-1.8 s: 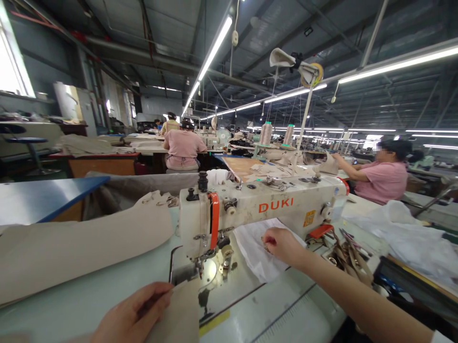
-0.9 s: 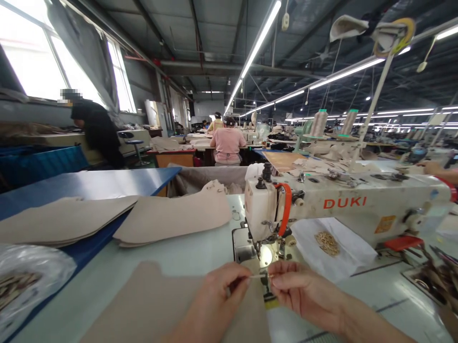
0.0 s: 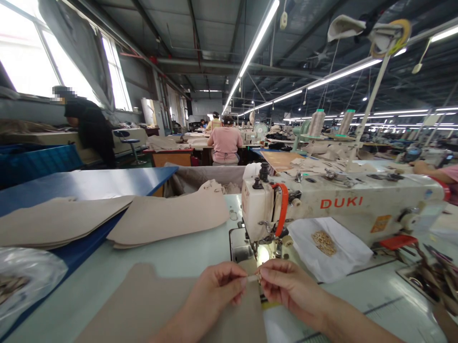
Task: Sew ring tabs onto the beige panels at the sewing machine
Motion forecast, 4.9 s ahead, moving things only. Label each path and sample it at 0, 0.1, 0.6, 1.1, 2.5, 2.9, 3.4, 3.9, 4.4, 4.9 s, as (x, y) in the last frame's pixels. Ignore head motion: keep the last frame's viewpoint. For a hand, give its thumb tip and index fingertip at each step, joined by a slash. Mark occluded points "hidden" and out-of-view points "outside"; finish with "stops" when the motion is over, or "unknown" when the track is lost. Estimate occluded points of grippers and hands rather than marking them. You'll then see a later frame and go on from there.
beige panel: (172, 313) (172, 313) (172, 313) (172, 313) (172, 313) (172, 313) (173, 342) (177, 340) (181, 335) (185, 322)
small beige fabric tab: (251, 278) (251, 280) (243, 279) (244, 286) (247, 280) (252, 283) (250, 280) (252, 275) (255, 275) hidden
small gold metal ring: (258, 275) (257, 278) (249, 277) (248, 283) (251, 280) (257, 283) (255, 278) hidden hidden hidden
left hand: (253, 280)/(248, 287) (253, 281)/(247, 286) (247, 268)/(243, 278) (252, 283)/(247, 285) (244, 284)/(237, 283) (244, 284)/(245, 280) (245, 294)/(247, 285) (250, 280)/(253, 291) stops
right hand: (261, 274)/(258, 277) (261, 274)/(256, 275) (248, 277)/(251, 278) (248, 281)/(250, 283) (254, 283)/(252, 283) (263, 286)/(262, 292) (258, 283)/(258, 286) (255, 280)/(256, 283) (261, 278)/(259, 286) (265, 321)/(265, 316)

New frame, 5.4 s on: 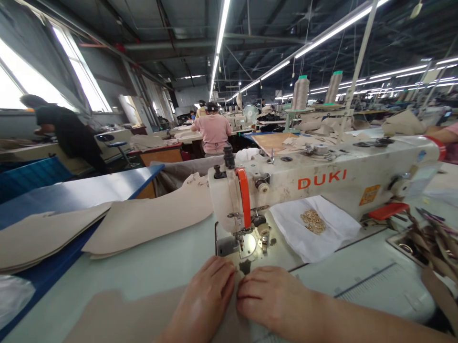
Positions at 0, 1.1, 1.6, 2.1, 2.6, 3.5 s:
beige panel: (157, 320) (151, 328) (152, 328) (172, 294) (177, 284) (170, 298)
left hand: (235, 273)/(239, 283) (234, 276)/(239, 282) (235, 273)/(241, 278) (240, 252)/(244, 258) (239, 245)/(245, 250) (233, 259)/(244, 250)
right hand: (241, 317)/(244, 318) (242, 300)/(242, 293) (243, 293)/(244, 289) (248, 271)/(245, 267) (249, 264)/(242, 260) (247, 279)/(246, 276)

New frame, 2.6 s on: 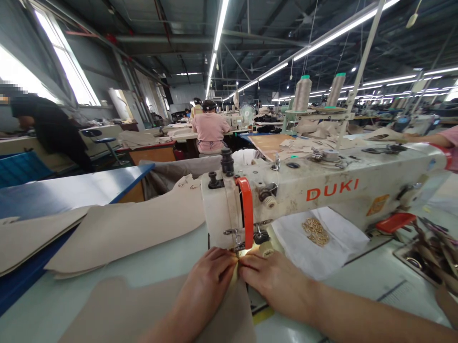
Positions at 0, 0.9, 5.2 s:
beige panel: (161, 313) (152, 332) outside
left hand: (236, 262)/(243, 266) (230, 279)/(242, 267) outside
right hand: (247, 283)/(240, 278) (246, 303)/(244, 298) unknown

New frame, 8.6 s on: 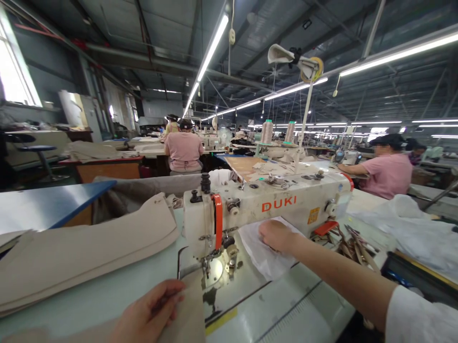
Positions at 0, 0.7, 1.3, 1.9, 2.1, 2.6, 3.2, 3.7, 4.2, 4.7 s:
beige panel: (182, 322) outside stops
small beige fabric tab: hidden (186, 302) (191, 306) (192, 305) (191, 306) (189, 308) (182, 314) (186, 324) (189, 316) (191, 311)
small gold metal ring: hidden (242, 268) (201, 303) (198, 303) (199, 303) (196, 304) (192, 310) (190, 316) (191, 311) (194, 307)
left hand: (179, 297)/(184, 293) (177, 311)/(181, 316) (184, 314)/(183, 320) (184, 315)/(184, 319) (185, 314)/(186, 320) (189, 311)/(183, 315) (184, 295)/(183, 309) (195, 318)/(188, 322) (185, 322)/(182, 323) (194, 317)/(185, 312)
right hand: (257, 238)/(258, 232) (245, 270)/(248, 269) (208, 305)/(211, 299) (202, 304)/(205, 295) (199, 305)/(200, 299) (194, 304)/(194, 300) (188, 311)/(196, 306) (188, 319)/(195, 316) (198, 318)/(194, 324) (201, 315)/(199, 319)

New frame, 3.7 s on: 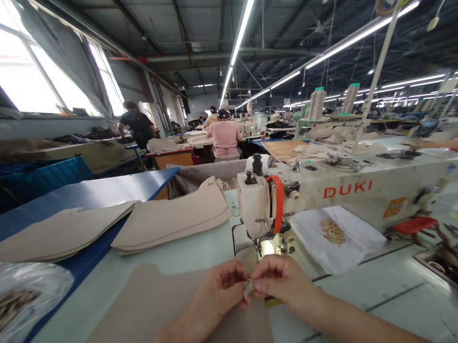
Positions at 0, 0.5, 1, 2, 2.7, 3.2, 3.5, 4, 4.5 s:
beige panel: (173, 309) (173, 309) (173, 309) (177, 306) (174, 328) (180, 325) (181, 320) (180, 318) (180, 316)
small beige fabric tab: (248, 289) (250, 283) (251, 279) (259, 272) (256, 269) (259, 267) hidden hidden hidden
small gold metal ring: (251, 283) (251, 279) (253, 276) (254, 273) hidden hidden hidden hidden hidden
left hand: (256, 286)/(249, 287) (247, 287)/(245, 286) (255, 285)/(246, 278) (243, 279)/(249, 268) (252, 277)/(255, 285) (251, 274)/(256, 284) (252, 274)/(257, 285) (254, 273)/(258, 284) (256, 270)/(261, 280)
right hand: (251, 286)/(255, 284) (259, 287)/(256, 291) (259, 284)/(259, 287) (263, 274)/(266, 276) (257, 274)/(261, 278) (269, 274)/(265, 282) (285, 330)/(276, 322) (265, 318)/(266, 316) (267, 318)/(266, 317)

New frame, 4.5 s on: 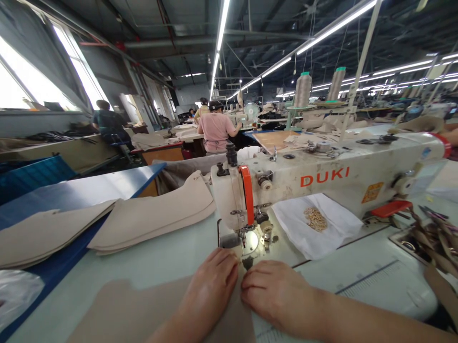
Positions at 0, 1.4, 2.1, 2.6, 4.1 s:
beige panel: (159, 313) (171, 298) (176, 287) (169, 300) (172, 296)
left hand: (237, 263)/(242, 271) (243, 253)/(250, 256) (241, 246)/(248, 246) (240, 253)/(249, 247) (237, 257)/(246, 246)
right hand: (246, 307)/(246, 306) (250, 270)/(251, 268) (251, 262)/(249, 261) stops

